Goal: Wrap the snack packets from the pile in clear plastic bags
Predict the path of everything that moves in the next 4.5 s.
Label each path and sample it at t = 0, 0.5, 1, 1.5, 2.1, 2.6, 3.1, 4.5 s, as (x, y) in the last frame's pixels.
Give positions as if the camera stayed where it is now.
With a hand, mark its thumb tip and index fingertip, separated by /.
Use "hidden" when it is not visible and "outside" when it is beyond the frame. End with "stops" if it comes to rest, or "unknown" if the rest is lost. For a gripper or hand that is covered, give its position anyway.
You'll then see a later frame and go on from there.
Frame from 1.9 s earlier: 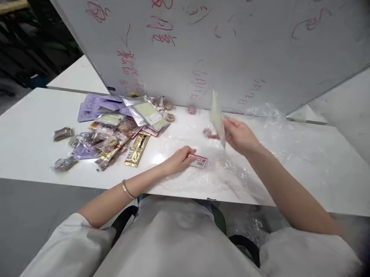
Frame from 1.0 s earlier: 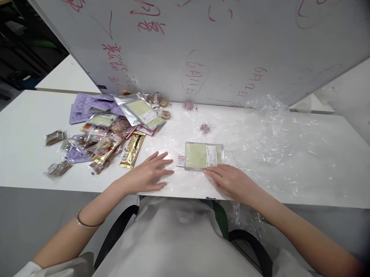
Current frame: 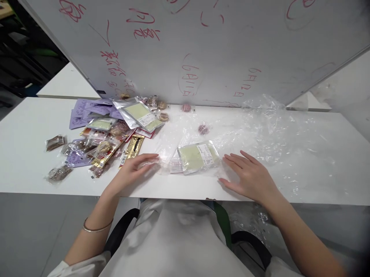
green and silver foil pouch: (198, 156) (193, 162) (192, 160) (193, 158) (195, 157) (194, 160) (192, 160) (190, 158)
small red and white packet: (176, 165) (169, 170) (167, 167) (167, 163) (176, 156) (176, 156) (169, 165) hidden
left hand: (153, 164)/(157, 158) (159, 149)/(159, 152) (146, 151)/(151, 143) (151, 165)/(159, 162) (154, 150)/(155, 152) (155, 166)/(164, 161) (154, 153)/(156, 143) (191, 182)/(196, 158)
right hand: (223, 174)/(220, 161) (227, 153)/(226, 159) (228, 151)/(231, 147) (221, 165)/(210, 156) (221, 150)/(227, 155) (227, 163)/(214, 154) (222, 154)/(228, 149) (196, 169)/(193, 154)

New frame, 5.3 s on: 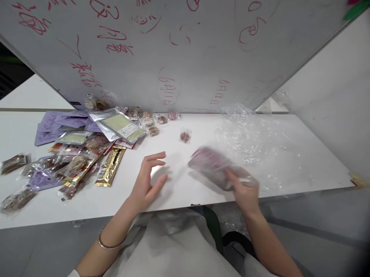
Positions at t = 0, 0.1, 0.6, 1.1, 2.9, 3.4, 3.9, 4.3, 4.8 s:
green and silver foil pouch: (220, 169) (257, 159) (303, 118) (303, 118) (303, 118) (301, 107) hidden hidden hidden
small red and white packet: (205, 158) (256, 140) (295, 112) (295, 112) (295, 112) (307, 104) hidden hidden hidden
clear plastic bag: (219, 168) (257, 157) (302, 117) (302, 117) (302, 117) (299, 106) hidden hidden hidden
clear plastic bag: (251, 142) (251, 142) (245, 152) (190, 153) (209, 156) (205, 154) (202, 152) (201, 157) (180, 170)
left hand: (166, 176)/(167, 166) (159, 168)/(163, 161) (165, 168)/(168, 159) (157, 164)/(156, 154) (177, 185)/(181, 166) unknown
right hand: (227, 175)/(221, 169) (265, 161)/(263, 155) (239, 123)/(250, 122) (179, 172)/(169, 172) (299, 129)/(303, 129) (300, 103)/(301, 105) (266, 95)/(268, 96) (225, 144)/(226, 131) (200, 182)/(193, 161)

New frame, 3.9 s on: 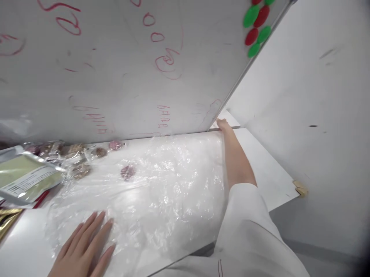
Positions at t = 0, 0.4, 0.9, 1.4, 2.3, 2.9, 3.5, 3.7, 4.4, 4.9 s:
clear plastic bag: (142, 196) (124, 216) (68, 263) (72, 260) outside outside outside outside (41, 276) outside
long gold snack packet: (7, 222) (7, 222) (7, 222) (7, 230) (106, 236) (82, 252) outside outside outside outside
round pink wrapped snack: (115, 145) (115, 145) (115, 145) (115, 145) (97, 223) (91, 226) (91, 226) (91, 226) (91, 226) (84, 258)
round dark brown wrapped snack: (99, 152) (99, 152) (99, 152) (99, 152) (99, 152) (112, 141) (61, 221) (61, 233) (67, 230) (53, 268)
left hand: (109, 248)/(115, 219) (96, 266)/(110, 233) outside/(69, 237) outside (110, 265)/(116, 225) (89, 258)/(97, 228) outside/(59, 240) outside outside outside/(5, 276)
right hand: (216, 115)/(218, 115) (163, 186)/(167, 165) (140, 239)/(134, 208) (117, 163)/(116, 160) (88, 213)/(100, 204) (108, 149)/(112, 137) (64, 227)/(48, 222) (76, 242)/(65, 233) (160, 234)/(147, 232) (146, 215)/(156, 225)

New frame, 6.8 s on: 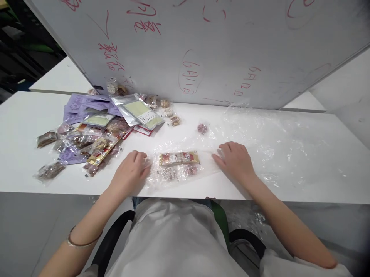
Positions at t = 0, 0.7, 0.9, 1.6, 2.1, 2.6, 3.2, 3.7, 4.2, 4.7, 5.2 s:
clear plastic bag: (182, 165) (177, 162) (179, 159) (175, 158) (164, 162) (162, 160) (177, 157) (178, 160) (179, 161) (259, 144) (307, 95)
long gold snack packet: (179, 158) (176, 165) (177, 163) (173, 165) (169, 166) (167, 166) hidden hidden hidden (262, 144) (305, 95)
round pink wrapped snack: (190, 170) (185, 162) (185, 157) hidden hidden hidden hidden hidden hidden hidden hidden
round dark brown wrapped snack: (169, 174) (164, 160) (164, 157) (164, 157) (164, 157) (163, 155) hidden hidden hidden hidden hidden
left hand: (147, 163)/(146, 161) (146, 154)/(149, 155) (149, 151)/(149, 148) (193, 173)/(192, 155) (159, 174)/(164, 177) (156, 170)/(151, 158) (183, 174)/(182, 147) (186, 176)/(179, 151) (183, 172)/(185, 151) (157, 147)/(159, 139) (162, 147)/(163, 142)
right hand: (215, 154)/(218, 152) (214, 157)/(213, 155) (213, 151)/(220, 147) (204, 148)/(209, 142) (174, 169)/(169, 153) (178, 157)/(175, 153) (182, 158)/(183, 150) (186, 166)/(173, 154) (188, 164)/(178, 154) (272, 148)/(264, 153) (310, 92)/(312, 100)

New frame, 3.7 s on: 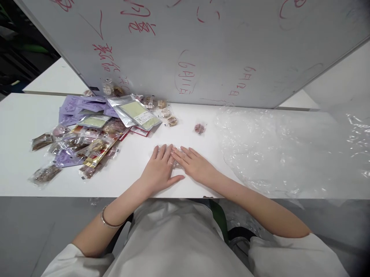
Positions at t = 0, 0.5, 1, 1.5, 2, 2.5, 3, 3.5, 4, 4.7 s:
clear plastic bag: (175, 160) (177, 161) (253, 143) (297, 96) stops
long gold snack packet: hidden hidden (255, 143) (295, 95) stops
clear plastic bag: (269, 150) (269, 150) (269, 150) (269, 150) (260, 146) (212, 164) (203, 166) (196, 172) (193, 172) (191, 171)
round tan wrapped snack: (172, 122) (172, 122) (172, 122) (172, 122) (172, 122) (172, 122) (172, 122) (170, 121) (173, 134) (180, 161)
left hand: (184, 176)/(176, 151) (180, 173)/(182, 152) (154, 148)/(155, 140) (159, 148)/(160, 143) (164, 153)/(166, 148) (164, 154)/(153, 140) (150, 167)/(159, 155) (182, 183)/(188, 167) (180, 183)/(182, 165) (180, 180)/(179, 158)
right hand: (183, 166)/(170, 154) (185, 165)/(175, 155) (267, 146)/(260, 151) (303, 91)/(305, 99) (217, 126)/(215, 125) (170, 203)/(158, 195) (209, 140)/(217, 128) (172, 125)/(167, 119) (183, 139)/(177, 130) (199, 114)/(196, 113)

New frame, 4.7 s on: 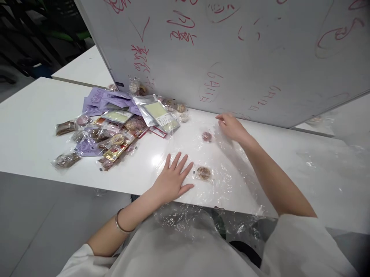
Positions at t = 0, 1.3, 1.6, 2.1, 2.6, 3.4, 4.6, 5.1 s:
clear plastic bag: (208, 178) (202, 180) (196, 183) (199, 170) (197, 173) (201, 173) (207, 172) (204, 168)
round dark red wrapped snack: (207, 137) hidden (220, 173) (195, 172) stops
round pale wrapped snack: (184, 118) (184, 118) (184, 118) (184, 118) (185, 117) (190, 162) stops
left hand: (194, 186)/(194, 163) (195, 184)/(189, 160) (193, 178)/(188, 159) (191, 163)/(188, 147) (192, 166)/(189, 150) (163, 182)/(176, 170) (164, 179)/(167, 184) (168, 174)/(169, 175)

